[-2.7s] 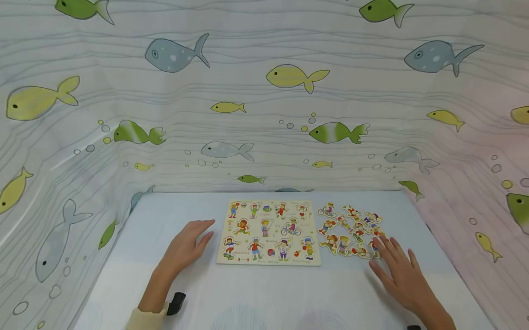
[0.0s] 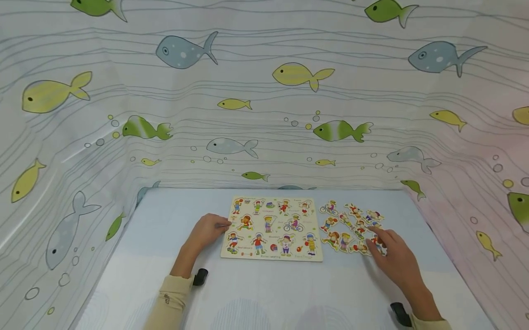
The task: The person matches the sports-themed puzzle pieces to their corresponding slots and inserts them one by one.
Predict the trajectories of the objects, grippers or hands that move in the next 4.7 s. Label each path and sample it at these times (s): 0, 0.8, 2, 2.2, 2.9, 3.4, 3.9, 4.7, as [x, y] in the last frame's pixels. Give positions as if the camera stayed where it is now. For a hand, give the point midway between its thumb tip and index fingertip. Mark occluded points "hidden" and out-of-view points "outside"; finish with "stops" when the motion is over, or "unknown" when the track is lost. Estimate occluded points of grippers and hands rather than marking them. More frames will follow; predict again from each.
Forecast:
puzzle piece of child in red top and blue trousers: [329, 223] [329, 223] [329, 223] [329, 223] [328, 224] [327, 223] [328, 222] [317, 219]
right hand: [364, 238] [354, 229] [333, 223] [331, 224] [326, 226] [325, 226] [326, 224] [314, 219]

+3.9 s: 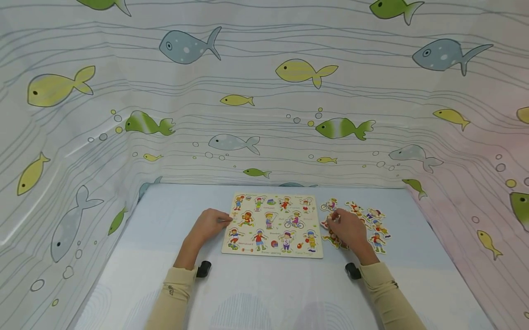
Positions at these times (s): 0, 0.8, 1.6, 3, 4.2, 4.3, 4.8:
puzzle piece of child in red top and blue trousers: [329, 220] [318, 216] [293, 211] [261, 205] [239, 203] stops
right hand: [327, 222] [315, 216] [289, 211] [257, 206] [238, 203] stops

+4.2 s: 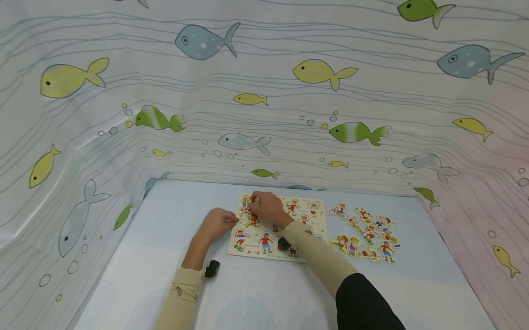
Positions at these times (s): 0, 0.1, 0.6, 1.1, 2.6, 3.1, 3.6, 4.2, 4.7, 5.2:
right hand: [246, 204] [245, 205] [242, 204] [240, 203] [246, 204] [248, 206] [255, 210] [266, 214] [278, 215] [297, 216]

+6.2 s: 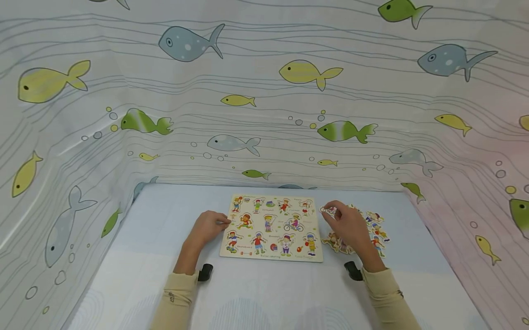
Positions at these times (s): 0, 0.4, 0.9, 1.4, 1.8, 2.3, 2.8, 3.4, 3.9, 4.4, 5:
puzzle piece of child in green outfit: [345, 221] [345, 221] [345, 221] [345, 221] [346, 221] [346, 221] [346, 220] [344, 219] [336, 218] [325, 217] [305, 213]
right hand: [320, 212] [331, 215] [338, 217] [342, 220] [344, 223] [343, 224] [344, 223] [339, 220] [330, 219] [318, 218] [299, 215]

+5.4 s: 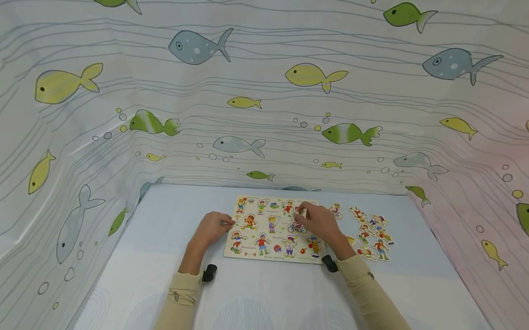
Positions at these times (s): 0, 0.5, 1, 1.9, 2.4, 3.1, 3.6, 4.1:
puzzle piece of child in green outfit: [299, 214] [290, 211] [282, 209] [265, 207] stops
right hand: [292, 216] [283, 213] [275, 210] [260, 208] [256, 208] [256, 208] [260, 208] [261, 208]

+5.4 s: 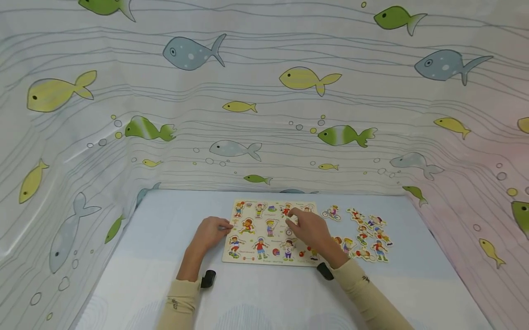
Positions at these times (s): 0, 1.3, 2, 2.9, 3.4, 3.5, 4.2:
right hand: [283, 221] [316, 226] [335, 227] [350, 226] [354, 221] stops

